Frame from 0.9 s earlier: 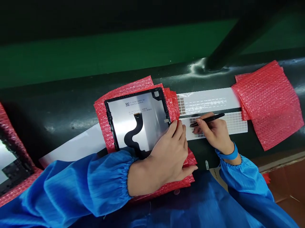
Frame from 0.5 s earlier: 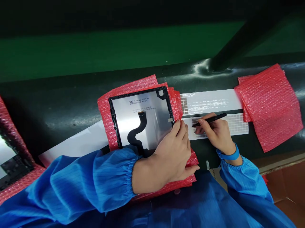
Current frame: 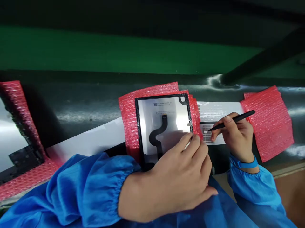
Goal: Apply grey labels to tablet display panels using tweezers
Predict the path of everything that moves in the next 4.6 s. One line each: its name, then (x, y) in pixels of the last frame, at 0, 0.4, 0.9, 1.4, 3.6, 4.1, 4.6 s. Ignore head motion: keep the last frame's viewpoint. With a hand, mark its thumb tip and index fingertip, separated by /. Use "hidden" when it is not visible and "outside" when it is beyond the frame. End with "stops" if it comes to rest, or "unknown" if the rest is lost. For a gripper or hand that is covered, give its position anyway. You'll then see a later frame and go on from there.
black tweezers: (232, 121) (182, 105) (151, 106) (153, 107) (235, 109) (223, 106) (218, 98)
tablet display panel: (163, 130) (163, 130) (163, 130) (163, 130) hidden outside outside
red bubble wrap sleeve: (133, 130) (133, 130) (133, 130) (133, 130) hidden (14, 180) (14, 180)
small grey label: (205, 132) (157, 126) (135, 128) (136, 128) hidden hidden hidden
left hand: (217, 187)/(203, 149) (169, 172)/(169, 145) (162, 165)/(170, 142) (162, 164)/(167, 142) unknown
right hand: (224, 116)/(220, 125) (172, 103)/(175, 112) (137, 109)/(148, 116) (140, 111)/(149, 117) (230, 105)/(223, 109) (215, 104)/(212, 107) (210, 96)/(208, 100)

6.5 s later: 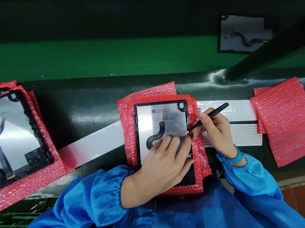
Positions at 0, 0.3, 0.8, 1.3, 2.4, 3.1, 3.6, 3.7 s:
black tweezers: (209, 117) (208, 117) (237, 121) (225, 132) (239, 130) (149, 122) (152, 121) (153, 121)
small grey label: hidden hidden hidden hidden (205, 138) (132, 136) (134, 135) (134, 135)
left hand: (191, 158)/(189, 138) (192, 157)/(188, 133) (192, 156)/(186, 131) (211, 179)/(200, 142) (209, 203)/(204, 156) (167, 179)/(167, 151) (160, 168)/(164, 153) (161, 168)/(164, 153)
right hand: (200, 114)/(201, 123) (200, 114)/(201, 123) (228, 118)/(225, 122) (213, 132)/(213, 134) (228, 125)/(226, 132) (136, 122)/(145, 127) (138, 124)/(147, 127) (138, 124)/(147, 127)

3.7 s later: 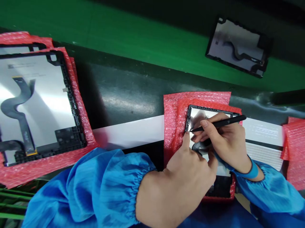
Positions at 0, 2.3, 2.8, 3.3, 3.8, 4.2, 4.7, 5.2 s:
black tweezers: (218, 124) (303, 149) (273, 161) (274, 138) (248, 151) (257, 151) (274, 117) (268, 117)
tablet display panel: (239, 47) hidden outside (196, 78) (201, 146) (200, 146) (216, 147) (216, 147)
red bubble wrap sleeve: (295, 151) outside (274, 189) (233, 175) (217, 213) (234, 223) (244, 203) (244, 203)
right hand: (200, 123)/(202, 128) (304, 142)/(296, 146) (268, 161)/(262, 159) (255, 136)/(249, 134) (236, 150)/(231, 152) (250, 149)/(244, 154) (272, 114)/(254, 117) (260, 114)/(251, 118)

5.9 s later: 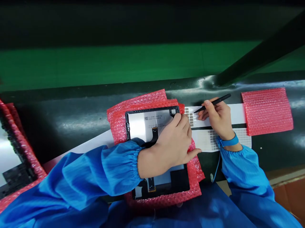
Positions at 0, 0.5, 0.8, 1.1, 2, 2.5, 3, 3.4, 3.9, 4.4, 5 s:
black tweezers: (213, 103) (210, 104) (214, 105) (206, 122) (202, 124) (202, 123) (201, 124) (211, 121) (231, 127) (223, 136) (218, 141)
small grey label: hidden hidden (193, 116) (185, 135) (180, 137) stops
left hand: (200, 150)/(186, 125) (200, 148)/(185, 125) (199, 155)/(193, 132) (188, 177)/(185, 154) (185, 165)/(183, 145) (185, 163)/(183, 144) (186, 163)/(183, 141) (185, 162)/(183, 139) (185, 162)/(180, 138) (203, 183)/(197, 150) (206, 186)/(192, 149)
right hand: (204, 101)/(204, 107) (201, 102)/(202, 107) (209, 100)/(206, 106) (201, 117)/(199, 123) (195, 121)/(193, 126) (194, 121)/(193, 126) (194, 121)/(194, 127) (205, 118)/(201, 125) (222, 125)/(220, 128) (211, 135)/(211, 137) (206, 140)/(207, 143)

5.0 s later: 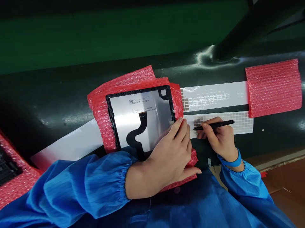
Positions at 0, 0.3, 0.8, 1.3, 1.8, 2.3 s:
black tweezers: (214, 125) (216, 123) (181, 111) (120, 115) (123, 114) (124, 112)
small grey label: hidden (193, 131) (148, 132) (106, 136) (108, 132) (108, 131)
left hand: (201, 171)/(188, 136) (201, 172)/(189, 135) (165, 180)/(159, 145) (154, 167)/(154, 138) (147, 162)/(153, 136) (145, 160)/(152, 137)
right hand: (201, 125)/(202, 128) (207, 121)/(206, 126) (166, 110)/(170, 117) (107, 115)/(120, 122) (111, 117)/(121, 121) (110, 117)/(122, 120)

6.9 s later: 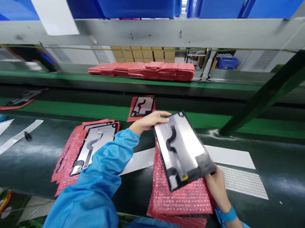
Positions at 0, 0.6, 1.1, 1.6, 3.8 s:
black tweezers: (211, 169) (214, 171) (216, 173) (218, 174) hidden
tablet display panel: (143, 106) (143, 106) (134, 106) (128, 106) (122, 142)
red bubble wrap sleeve: (133, 118) (133, 118) (135, 117) (131, 113) (105, 168)
tablet display panel: (183, 150) (182, 172) stops
red bubble wrap sleeve: (181, 196) (183, 206) stops
left hand: (171, 119)/(173, 116) (173, 128)/(172, 128) (129, 103)/(127, 104) (115, 101)/(116, 102) (133, 147)/(124, 137)
right hand: (200, 163)/(199, 161) (202, 166)/(204, 165) (204, 167)/(206, 167) (205, 169)/(208, 166) unknown

